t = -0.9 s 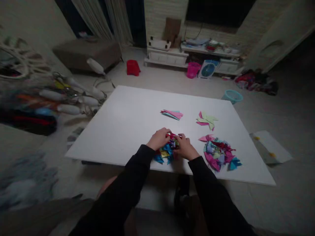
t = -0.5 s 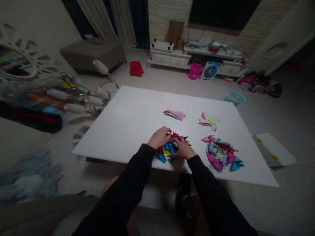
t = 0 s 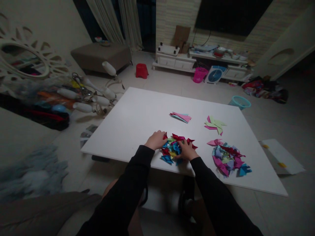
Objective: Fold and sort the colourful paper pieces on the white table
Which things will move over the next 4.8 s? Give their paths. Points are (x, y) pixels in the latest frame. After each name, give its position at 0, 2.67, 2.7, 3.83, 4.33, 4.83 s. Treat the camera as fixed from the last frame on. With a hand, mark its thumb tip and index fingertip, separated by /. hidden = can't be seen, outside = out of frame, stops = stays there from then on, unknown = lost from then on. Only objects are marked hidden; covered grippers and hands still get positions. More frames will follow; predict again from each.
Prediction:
bunch of red, yellow and green origami: (175, 146) (145, 151) (145, 151) (175, 142) (171, 142) (167, 140)
blue origami pieces: (168, 156) (168, 156) (168, 156) (174, 152) (151, 137) (115, 132)
left hand: (167, 139)/(166, 136) (149, 123)/(153, 121) (149, 123)/(153, 121) (171, 151)/(176, 146) (150, 139)/(151, 135) (120, 134)/(114, 131)
right hand: (175, 158)/(177, 141) (148, 134)/(146, 126) (153, 134)/(151, 125) (184, 154)/(183, 152) (176, 150)/(175, 147) (167, 151)/(169, 134)

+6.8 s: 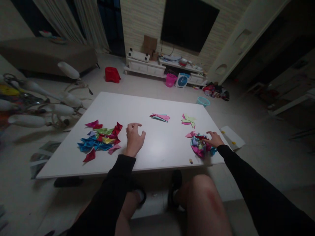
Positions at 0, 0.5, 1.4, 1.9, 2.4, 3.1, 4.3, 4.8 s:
bunch of red, lilac and green paper cranes: (201, 142) (194, 139) (179, 127) (147, 129) (109, 132) stops
bunch of magenta, purple and blue paper cranes: (202, 151) (202, 151) (202, 151) (202, 151) (202, 151) (204, 153) (154, 143) (104, 152)
left hand: (142, 132)/(142, 126) (153, 131)/(154, 126) (151, 130)/(152, 126) (136, 122)/(137, 117) (138, 123)/(140, 119) (154, 127)/(156, 124) (149, 127)/(153, 124) (144, 125)/(147, 122)
right hand: (203, 139)/(206, 133) (191, 143)/(193, 132) (177, 127)/(176, 125) unknown

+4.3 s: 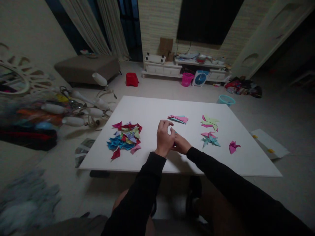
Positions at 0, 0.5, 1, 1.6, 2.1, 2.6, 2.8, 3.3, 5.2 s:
bunch of magenta, purple and blue paper cranes: (173, 146) (127, 150) (134, 152) stops
mint and pink paper cranes: (210, 140) (210, 140) (210, 140) (206, 138) (198, 136) (120, 130) (110, 132) (114, 130) (114, 130)
left hand: (170, 129)/(174, 126) (164, 128)/(168, 124) (166, 129)/(170, 126) (171, 129)/(174, 126) (168, 129)/(171, 127) (146, 125)/(148, 122) (134, 123)/(135, 119) (142, 124)/(143, 121) (151, 125)/(154, 123)
right hand: (170, 146)/(167, 142) (127, 157)/(123, 145) (174, 143)/(173, 133) (203, 140)/(206, 132) (196, 135)/(195, 133) (123, 131)/(115, 129) (115, 136)/(111, 129) (143, 125)/(141, 120) (151, 126)/(147, 124)

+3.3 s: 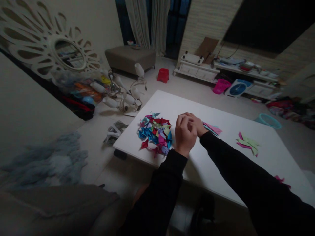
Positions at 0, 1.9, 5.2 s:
stack of pink and teal paper planes: (213, 129) (213, 129) (163, 123)
left hand: (190, 125)/(194, 123) (196, 128)/(202, 127) (165, 130)/(167, 125)

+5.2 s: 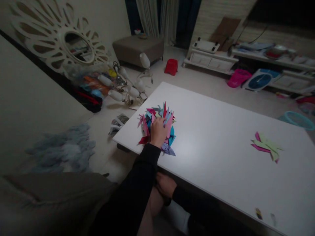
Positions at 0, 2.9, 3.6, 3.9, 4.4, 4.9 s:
lavender paper plane: hidden (166, 126) (166, 126) (166, 126) (166, 126) (164, 119)
left hand: (165, 125)/(167, 120) (158, 134)/(148, 125) (166, 135)/(152, 122) (176, 153)/(183, 142) (186, 140)/(184, 134) (179, 133)/(174, 127)

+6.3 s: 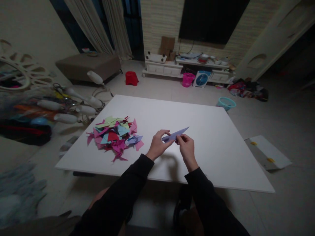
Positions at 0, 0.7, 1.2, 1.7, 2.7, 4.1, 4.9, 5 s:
lavender paper plane: (175, 135) (175, 136) (170, 137) (171, 137) (176, 129) stops
left hand: (173, 141)/(171, 135) (177, 143)/(172, 137) (167, 134)/(165, 131) (162, 136)/(161, 133) (162, 134)/(162, 133) (164, 140)/(163, 137) stops
right hand: (177, 134)/(176, 139) (176, 136)/(175, 138) (173, 139)/(170, 140) (170, 141)/(168, 140) (169, 141)/(169, 131) stops

